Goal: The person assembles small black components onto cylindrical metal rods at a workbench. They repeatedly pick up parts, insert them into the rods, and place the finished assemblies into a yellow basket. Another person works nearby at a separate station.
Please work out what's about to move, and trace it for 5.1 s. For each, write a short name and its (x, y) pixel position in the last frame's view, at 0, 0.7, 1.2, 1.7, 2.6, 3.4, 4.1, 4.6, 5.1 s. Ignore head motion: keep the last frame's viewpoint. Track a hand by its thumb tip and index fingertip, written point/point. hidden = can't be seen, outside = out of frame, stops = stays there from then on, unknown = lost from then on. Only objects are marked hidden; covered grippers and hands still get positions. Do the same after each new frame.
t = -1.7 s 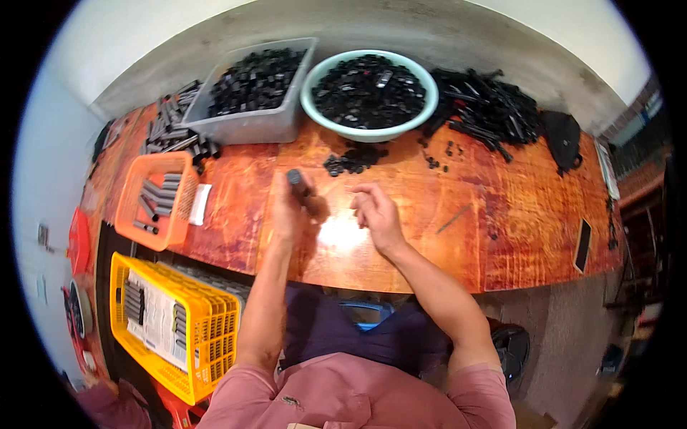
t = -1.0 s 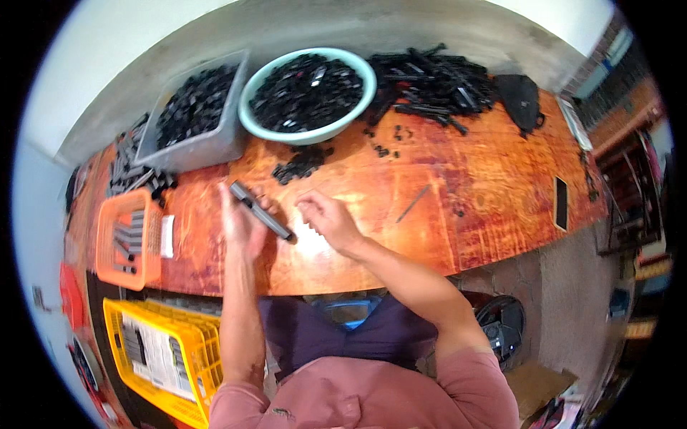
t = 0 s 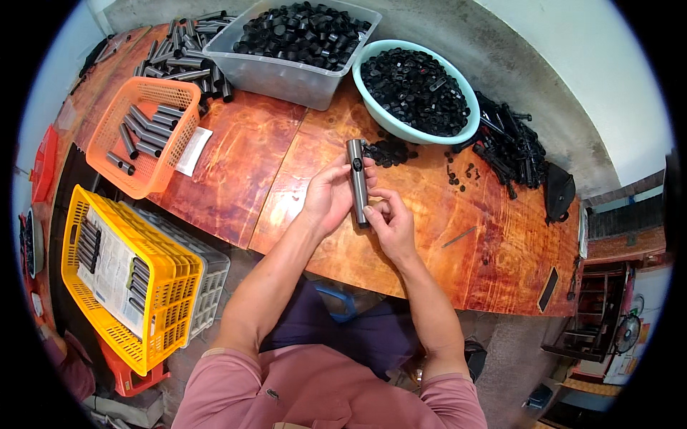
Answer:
gray metal tube with side hole: (359, 183) (360, 183) (338, 170) (341, 172) (357, 180) (369, 196) (353, 188) (349, 187) (378, 206)
small black button: hidden hidden hidden hidden (392, 178) (378, 180) hidden hidden hidden
left hand: (346, 162)/(364, 157) (352, 163)/(362, 146) (326, 146)/(341, 145) (330, 148)/(342, 143) (351, 158)/(364, 149) (370, 176)/(379, 161) (351, 160)/(370, 160) (351, 162)/(367, 159) (388, 211)/(393, 183)
right hand: (366, 209)/(370, 194) (371, 204)/(370, 195) (399, 181)/(400, 174) (385, 177)/(389, 176) (391, 183)/(397, 173) (381, 189)/(385, 178) (392, 186)/(393, 178) (387, 185)/(386, 179) (395, 190)/(392, 178)

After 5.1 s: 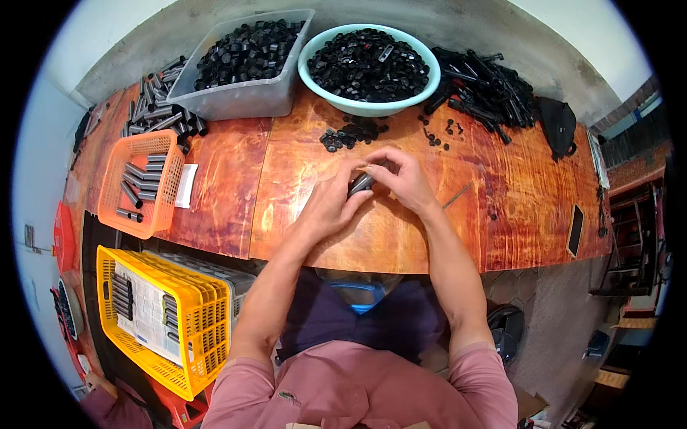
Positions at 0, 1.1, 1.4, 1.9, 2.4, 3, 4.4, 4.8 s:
gray metal tube with side hole: (357, 187) (364, 202) (358, 204) (344, 196) (328, 187) (315, 204) (325, 215) (298, 213)
small black button: hidden hidden hidden hidden (328, 168) hidden (315, 195) hidden
left hand: (367, 189)/(364, 161) (361, 212)/(362, 194) (362, 213)/(361, 197) (366, 217)/(361, 205) (316, 167)/(331, 167) (320, 210)/(319, 178) (332, 207)/(305, 167) (293, 196)/(278, 173)
right hand: (369, 167)/(365, 156) (362, 171)/(365, 171) (356, 160)/(359, 163) (361, 161)/(366, 165) (388, 139)/(376, 153) (379, 142)/(369, 157) (372, 148)/(372, 160) (476, 124)/(441, 111)

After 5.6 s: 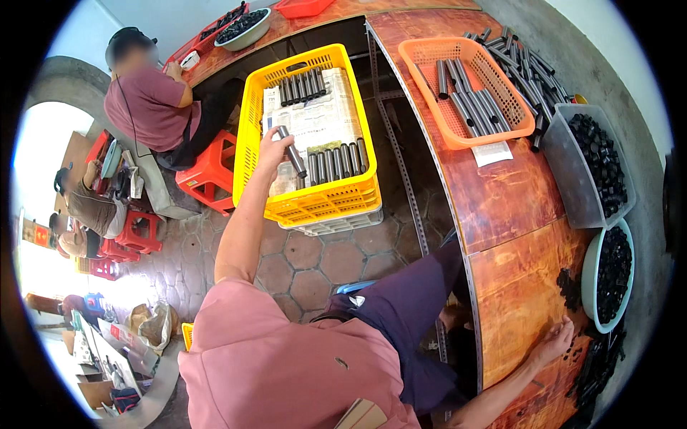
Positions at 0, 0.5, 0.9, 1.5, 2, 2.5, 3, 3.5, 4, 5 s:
gray metal tube with side hole: (292, 151) (281, 153) (277, 161) (293, 169) (300, 172) (297, 173) (297, 173) (297, 173) hidden hidden
left hand: (293, 137)/(282, 127) (276, 135)/(274, 135) (272, 155)/(268, 162) (295, 178)/(289, 182) (302, 187)/(292, 192) (297, 194)/(284, 193) (294, 197)/(284, 194) (306, 136)/(302, 129) (444, 407)/(453, 412) (500, 305)/(510, 299)
right hand: (572, 323)/(565, 316) (569, 321)/(562, 317) (564, 316)/(557, 315) (560, 314)/(554, 315) (560, 315)/(553, 315) (558, 313)/(552, 315) (558, 314)/(552, 316) (552, 312)/(548, 313) (455, 300)/(458, 296) (437, 350)/(441, 345)

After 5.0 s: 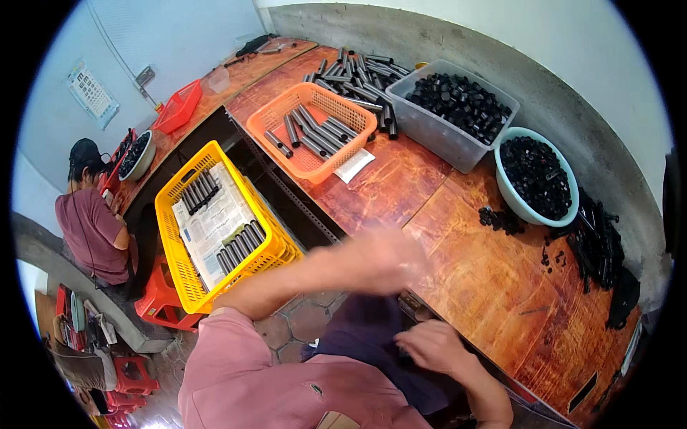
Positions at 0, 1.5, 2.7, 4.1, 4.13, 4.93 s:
gray metal tube with side hole: hidden (474, 231) (471, 221) (497, 221) (496, 223) (513, 278)
long black plastic insert: hidden hidden (481, 277) (475, 284) (470, 281) (463, 323)
left hand: (416, 278)/(420, 268) (473, 214)/(485, 223) (469, 206)/(480, 207) (492, 268)/(495, 243) (489, 271)/(493, 246) (485, 306)/(490, 308)
right hand: (402, 345)/(401, 339) (500, 302)/(501, 298) (477, 303)/(478, 298) (467, 286)/(474, 285) (472, 290)/(478, 288) (516, 279)/(506, 271)

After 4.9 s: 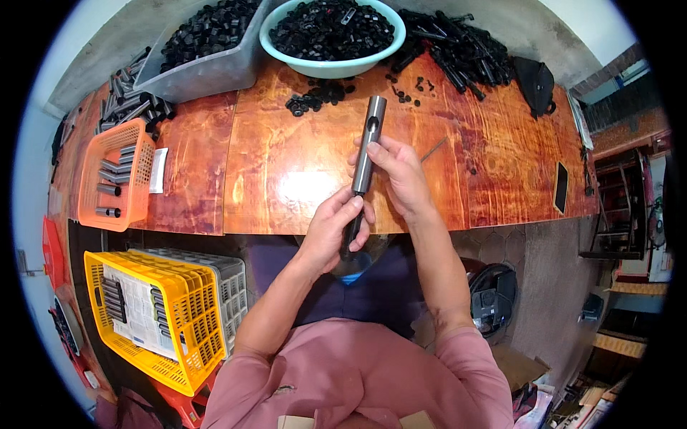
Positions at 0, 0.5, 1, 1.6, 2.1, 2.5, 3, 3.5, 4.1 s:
gray metal tube with side hole: (368, 145) (364, 146) (364, 149) (294, 129) (269, 154) (287, 168) (300, 164) (297, 165) (290, 164)
long black plastic insert: (351, 227) (347, 227) (347, 228) (339, 204) (329, 206) (340, 217) stops
left hand: (358, 195)/(370, 191) (351, 194)/(367, 187) (349, 200)/(363, 191) (312, 169)/(322, 160) (231, 128)/(264, 128) (265, 137)/(295, 143) (280, 131)/(298, 136) (269, 126)/(294, 135) (269, 125)/(285, 130)
right hand: (369, 144)/(356, 143) (363, 145)/(354, 149) (363, 149)/(353, 152) (351, 200)/(356, 166) (389, 235)/(387, 184) (410, 237)/(404, 175) (353, 206)/(349, 188) (344, 202)/(327, 204) (368, 202)/(349, 188)

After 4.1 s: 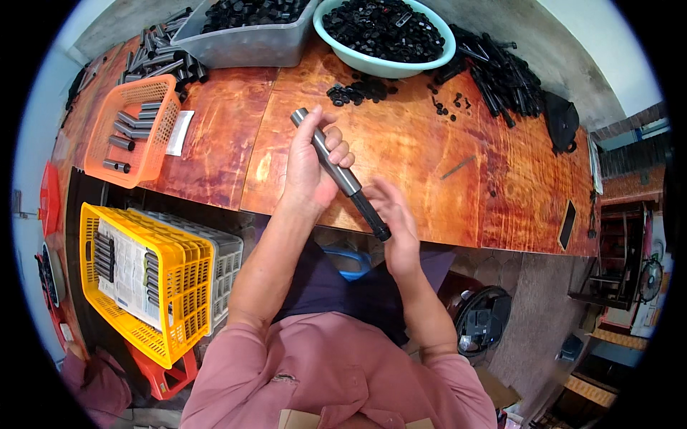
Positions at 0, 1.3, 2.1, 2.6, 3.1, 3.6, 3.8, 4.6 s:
gray metal tube with side hole: (326, 152) (355, 178) (371, 184) (346, 160) (343, 159) (345, 155) (340, 129) (346, 141)
long black plastic insert: (371, 216) (375, 234) (388, 237) (379, 205) (379, 207) (378, 206) hidden hidden
left hand: (313, 108)/(328, 117) (326, 137)/(360, 147) (340, 149)/(377, 155) (310, 131)/(346, 126) (301, 133)/(341, 129) (313, 125)/(347, 124) (376, 138)/(358, 129) (361, 142)/(352, 149)
right hand: (396, 204)/(377, 186) (419, 209)/(393, 181) (417, 209)/(410, 185) (369, 209)/(385, 194) (368, 209)/(386, 191) (369, 208)/(385, 185) (389, 187)/(400, 162) (335, 144)/(350, 126)

